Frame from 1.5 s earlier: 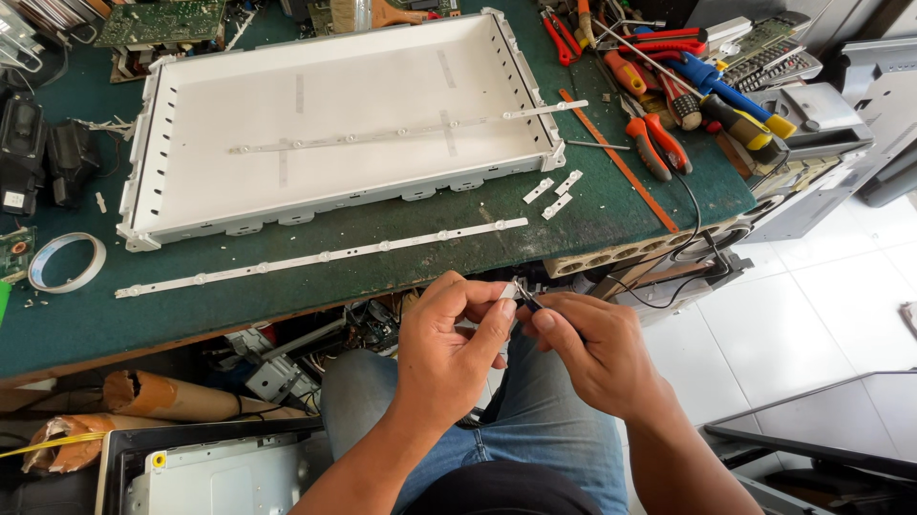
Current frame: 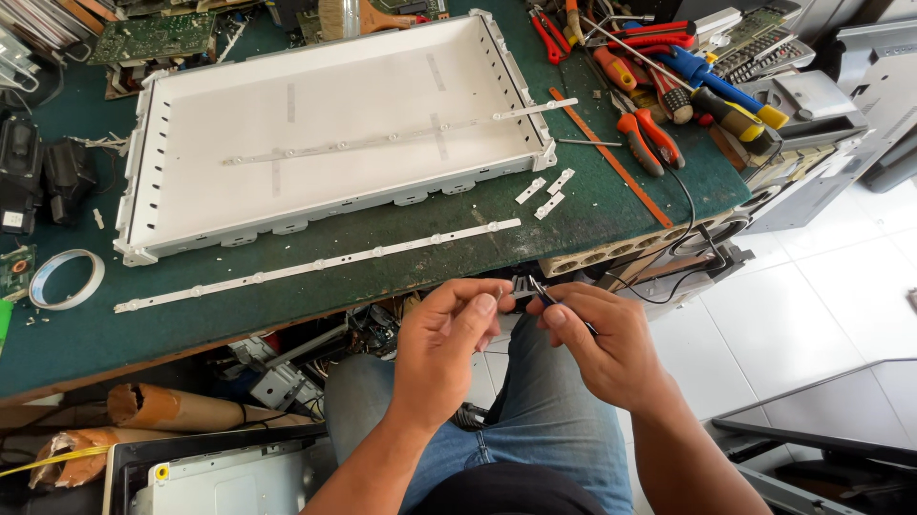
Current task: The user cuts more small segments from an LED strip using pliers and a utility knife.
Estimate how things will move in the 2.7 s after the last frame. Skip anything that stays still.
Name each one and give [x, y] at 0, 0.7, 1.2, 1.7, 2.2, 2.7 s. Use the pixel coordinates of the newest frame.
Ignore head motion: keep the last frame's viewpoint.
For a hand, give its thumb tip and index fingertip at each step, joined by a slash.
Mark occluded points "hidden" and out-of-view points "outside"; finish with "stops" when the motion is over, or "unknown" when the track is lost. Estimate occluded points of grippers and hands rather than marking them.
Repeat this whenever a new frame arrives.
blue-handled cutting pliers: [552, 302] [537, 308] [533, 310] [530, 308] [529, 308] [522, 310]
white LED strip: [504, 300] [468, 367] stops
left hand: [486, 302]/[509, 287] [512, 302]/[510, 288] [513, 303]/[508, 291] [516, 302]/[512, 292] [511, 305]/[515, 301] [508, 311]/[511, 301]
right hand: [555, 307]/[534, 319] [540, 314]/[545, 353] [541, 315]/[549, 355] [543, 315]/[550, 359] [542, 315]/[552, 346] [543, 318]/[547, 352]

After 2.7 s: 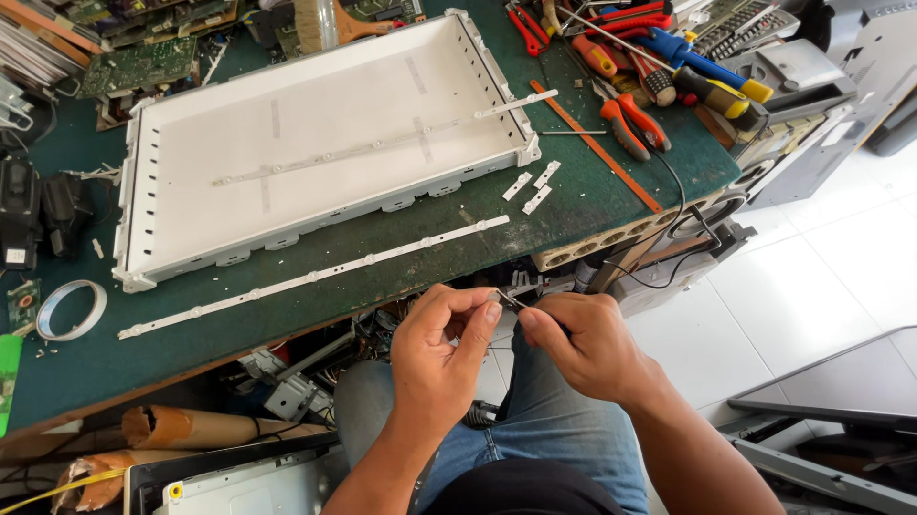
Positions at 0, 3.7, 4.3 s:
blue-handled cutting pliers: [516, 305] [574, 177] [574, 177]
red utility knife: [633, 13] [603, 20] [520, 331]
white LED strip: [456, 365] [425, 394] [445, 351]
left hand: [492, 308]/[495, 298] [422, 389]/[440, 389] [444, 351]/[455, 344]
right hand: [529, 312]/[537, 346] [626, 68]/[635, 37] [557, 363]/[550, 328]

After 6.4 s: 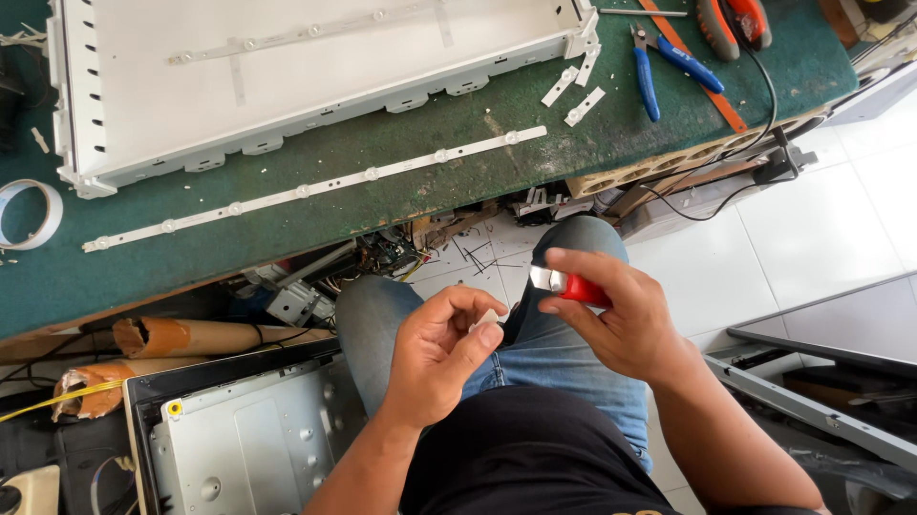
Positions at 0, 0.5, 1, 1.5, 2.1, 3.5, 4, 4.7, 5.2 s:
red utility knife: [576, 288] [556, 320] [543, 324] [545, 326] [559, 329] [593, 326] [592, 319] [596, 309] [599, 307]
white LED strip: [484, 320] [486, 309] [476, 317] [473, 318] [470, 336] [477, 353] [479, 355] [470, 340] [481, 339]
left hand: [495, 326]/[502, 319] [491, 313]/[500, 299] [491, 321]/[500, 302] [490, 327]/[498, 310] [510, 339]/[500, 326] [543, 348]/[537, 338] [547, 348]/[541, 339] [528, 314]/[522, 296] [532, 323]/[532, 310]
right hand: [544, 306]/[555, 257] [531, 342]/[537, 299] [520, 348]/[526, 300] [519, 349]/[524, 304] [547, 352]/[535, 318] [578, 357]/[569, 322] [572, 350]/[571, 313] [577, 320]/[576, 292] [561, 339]/[559, 311]

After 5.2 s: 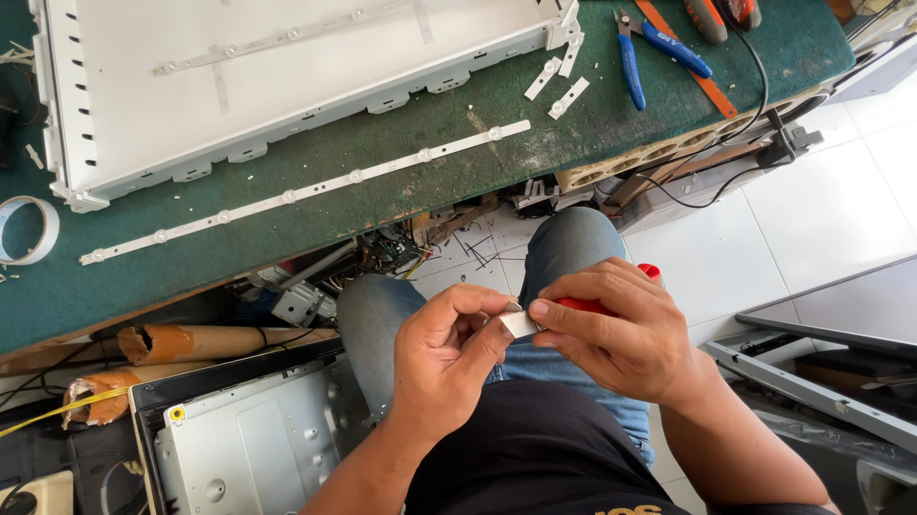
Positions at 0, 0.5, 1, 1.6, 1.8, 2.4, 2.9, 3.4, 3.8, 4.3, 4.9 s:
red utility knife: [576, 305] [593, 286] [590, 289] [577, 314] [577, 313] [580, 312] [583, 317] [586, 321] [603, 307] [594, 316] [596, 300]
left hand: [511, 323]/[512, 309] [513, 317]/[508, 316] [513, 318]/[508, 312] [516, 332]/[510, 323] [514, 333]/[508, 324] [511, 333]/[514, 325] [514, 341]/[522, 326] [525, 348]/[523, 335] [530, 347]/[522, 341] [521, 338]/[528, 326] [503, 323]/[513, 310]
right hand: [539, 338]/[536, 311] [567, 312]/[580, 282] [571, 304]/[553, 269] [547, 348]/[540, 321] [546, 347]/[540, 320] [547, 344]/[541, 321] [554, 352]/[548, 326] [557, 360]/[549, 333] [580, 328]/[579, 301] [563, 350]/[554, 326] [575, 317]/[582, 291]

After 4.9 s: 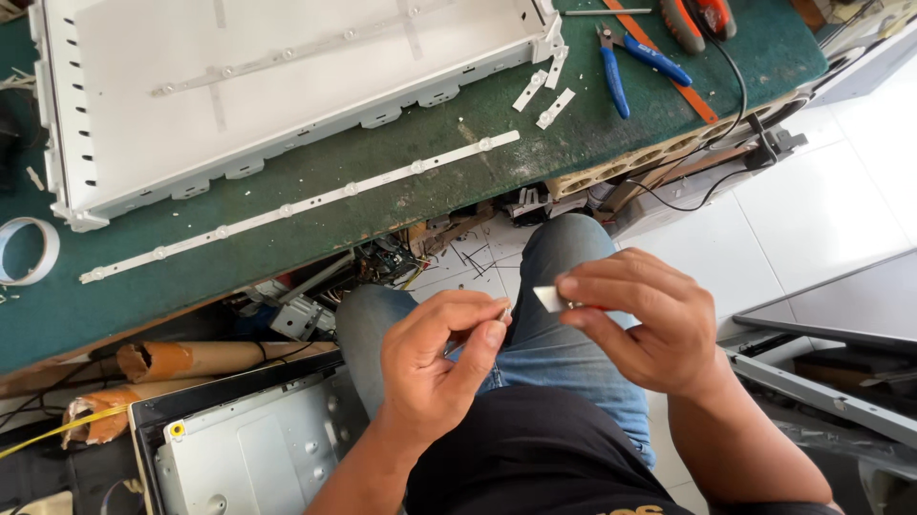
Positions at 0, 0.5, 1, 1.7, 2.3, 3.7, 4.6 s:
red utility knife: [585, 300] [552, 313] [547, 330] [549, 335] [588, 313] [584, 293] [484, 362]
white LED strip: [458, 343] [467, 339] [485, 330] [485, 331] [474, 331] [477, 321] [207, 350]
left hand: [495, 325]/[504, 312] [497, 323]/[505, 299] [497, 322]/[506, 301] [486, 331]/[490, 313] [470, 325]/[475, 314] [473, 300]/[496, 285] outside
right hand: [564, 318]/[570, 292] [526, 338]/[527, 310] [525, 344]/[528, 311] [519, 346]/[515, 315] [552, 322]/[561, 291] [559, 297]/[553, 270] [459, 391]/[439, 358]

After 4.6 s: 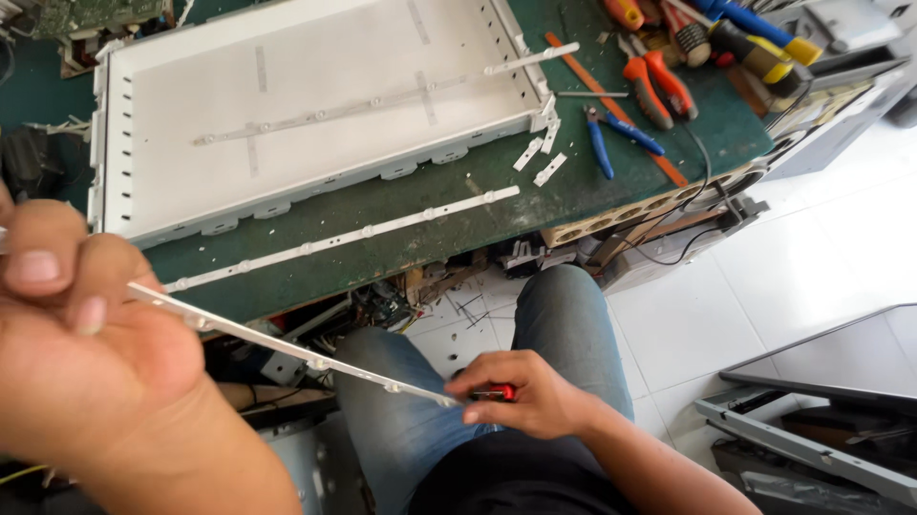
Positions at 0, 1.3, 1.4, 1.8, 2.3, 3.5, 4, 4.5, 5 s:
red utility knife: [491, 392] [595, 362] [593, 361] [584, 364] [610, 349] [578, 331] [570, 332] [548, 348] [545, 353]
white LED strip: [279, 348] [289, 216] [296, 217] [331, 208] stops
white LED strip: [344, 237] [344, 237] [344, 237] [312, 246] [400, 259] [503, 329] [509, 346] [497, 366] [497, 370]
left hand: outside [317, 217]/[359, 189] [321, 218]/[360, 190] [370, 240]/[377, 225] [390, 285]/[400, 264] [511, 348]/[514, 320] [509, 354]/[516, 345] [494, 378]/[498, 375] [492, 382]/[498, 390]
right hand: [468, 419]/[448, 389] [580, 353]/[562, 358] [574, 351]/[560, 356] [584, 340]/[570, 338] [594, 321]/[589, 327] [580, 326]/[578, 319] [543, 373]/[541, 351] [522, 391]/[524, 373] [521, 399]/[521, 379]

